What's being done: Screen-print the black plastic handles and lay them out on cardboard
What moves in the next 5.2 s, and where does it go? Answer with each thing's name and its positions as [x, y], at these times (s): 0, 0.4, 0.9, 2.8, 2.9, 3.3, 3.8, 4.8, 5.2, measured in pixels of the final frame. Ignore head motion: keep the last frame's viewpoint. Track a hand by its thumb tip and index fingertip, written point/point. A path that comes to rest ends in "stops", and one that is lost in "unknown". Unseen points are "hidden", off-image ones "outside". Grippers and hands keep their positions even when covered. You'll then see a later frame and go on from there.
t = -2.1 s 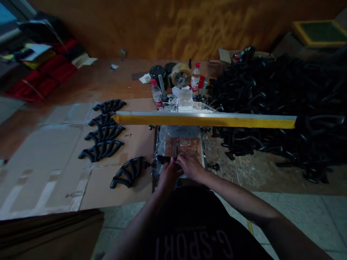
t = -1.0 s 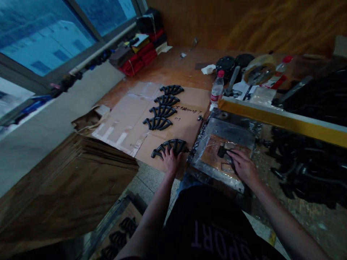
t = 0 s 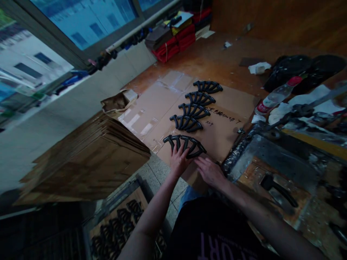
aluminium screen-printing frame with yellow tape: [323, 137] [323, 137] [323, 137] outside outside outside stops
clear plastic squeegee: outside outside outside outside outside [309, 182] [291, 204] outside outside
bunch of black plastic handles: [188, 144] [179, 138] [181, 140] stops
black plastic handle: [170, 141] [167, 132] [169, 135] stops
black plastic handle: [278, 189] [278, 189] [286, 192] hidden hidden hidden hidden [288, 192] [207, 166]
left hand: [191, 158]/[189, 148] [178, 148]/[178, 139] [260, 146]/[255, 133] [315, 175]/[301, 175] [287, 180]/[278, 176] [255, 178]/[250, 165] [254, 178]/[248, 166] [295, 200]/[286, 203] [214, 171]/[207, 170]
right hand: [199, 168]/[194, 163] [196, 174]/[193, 169] [251, 195]/[256, 177] unknown

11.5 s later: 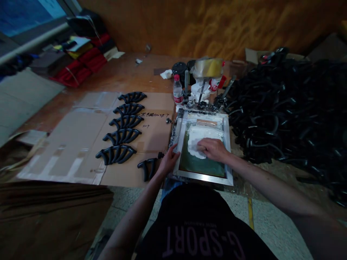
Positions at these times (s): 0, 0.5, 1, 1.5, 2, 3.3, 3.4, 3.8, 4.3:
aluminium screen-printing frame with yellow tape: [203, 145] [222, 118] [225, 112] [225, 112] [225, 112] [218, 133] [212, 142] [221, 111] [221, 111]
clear plastic squeegee: [197, 147] [208, 99] [208, 99] [208, 99] [208, 99] [208, 99] [208, 99] [198, 134] [197, 151]
black plastic handle: hidden [202, 147] [184, 155] [136, 172] [139, 168] stops
black plastic handle: hidden hidden hidden [244, 143] [207, 145] hidden hidden hidden hidden
left hand: [179, 153]/[177, 145] [169, 109]/[181, 110] [179, 157]/[183, 158] [132, 177]/[132, 176] [141, 172]/[137, 172] [169, 120]/[180, 124] [176, 137]/[179, 136] [180, 150]/[177, 142] [180, 150]/[177, 143]

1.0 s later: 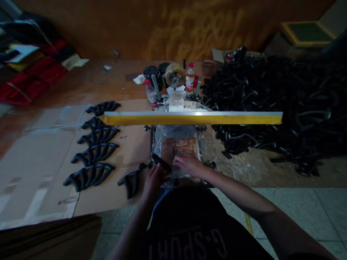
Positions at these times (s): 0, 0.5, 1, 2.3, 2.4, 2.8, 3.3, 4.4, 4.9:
aluminium screen-printing frame with yellow tape: [184, 116] [184, 116] [184, 116] [184, 138] [183, 146] [185, 114] stops
clear plastic squeegee: [176, 101] [176, 101] [176, 101] [176, 101] [176, 101] [173, 138] [175, 156] [176, 98] [176, 98]
black plastic handle: [162, 162] [114, 192] [118, 186] stops
black plastic handle: hidden [222, 138] [186, 147] hidden hidden hidden hidden [155, 163] [132, 178]
left hand: [159, 165]/[164, 165] [110, 198]/[111, 196] [122, 190]/[118, 190] [133, 131]/[151, 133] [148, 147]/[155, 144] [161, 158]/[158, 149] [160, 157]/[158, 150] [157, 163]/[163, 165] unknown
right hand: [179, 158]/[178, 159] [224, 137]/[219, 135] [183, 150]/[183, 143] [211, 110]/[210, 107] [200, 115]/[201, 108] [179, 142]/[178, 141] [184, 155]/[178, 155] [179, 156]/[177, 156] [229, 137]/[224, 140]

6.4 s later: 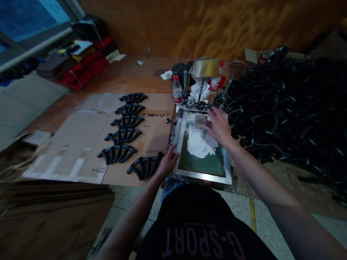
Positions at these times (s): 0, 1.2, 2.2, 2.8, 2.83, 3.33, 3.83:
aluminium screen-printing frame with yellow tape: [202, 144] [216, 131] [194, 102] stops
black plastic handle: [155, 164] [155, 164] [155, 164] [155, 164] [155, 164] [151, 156] [145, 121]
black plastic handle: [148, 165] [148, 165] [148, 165] [148, 165] [148, 165] [145, 158] [138, 120]
black plastic handle: [142, 167] [142, 167] [142, 167] [142, 167] [142, 167] [138, 159] [132, 120]
black plastic handle: [134, 170] [134, 170] [134, 170] [134, 170] [134, 170] [133, 165] [127, 123]
black plastic handle: hidden hidden [122, 182] [123, 172] [122, 172] [122, 172] [118, 126]
left hand: [178, 154]/[176, 145] [163, 120]/[178, 124] [131, 177]/[139, 183] [142, 171]/[136, 168] [145, 170]/[138, 166] [150, 169]/[144, 164] [142, 131]/[137, 125]
right hand: [208, 126]/[208, 116] [242, 104]/[239, 103] [151, 179]/[151, 174] [153, 172]/[149, 166] [153, 172]/[149, 166] [153, 172]/[151, 167] [149, 150]/[149, 146]

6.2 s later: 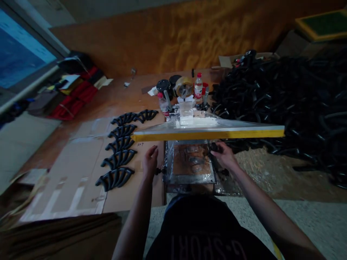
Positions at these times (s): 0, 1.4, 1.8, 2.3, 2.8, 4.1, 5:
aluminium screen-printing frame with yellow tape: [196, 126] [197, 156] [195, 154] [195, 154] [199, 147] [203, 127] [203, 127]
clear plastic squeegee: [187, 112] [187, 112] [184, 147] [182, 163] [172, 121] [172, 121] [173, 153]
black plastic handle: [215, 148] hidden hidden hidden hidden hidden [153, 152]
left hand: [157, 150]/[157, 147] [167, 157]/[168, 152] [173, 162]/[172, 155] [173, 162]/[172, 156] [155, 140]/[166, 141] unknown
right hand: [212, 151]/[213, 145] [218, 135]/[216, 132] [192, 150]/[190, 150] [194, 163]/[188, 162] [216, 118]/[215, 118] [197, 154]/[191, 152] [192, 154]/[190, 154]

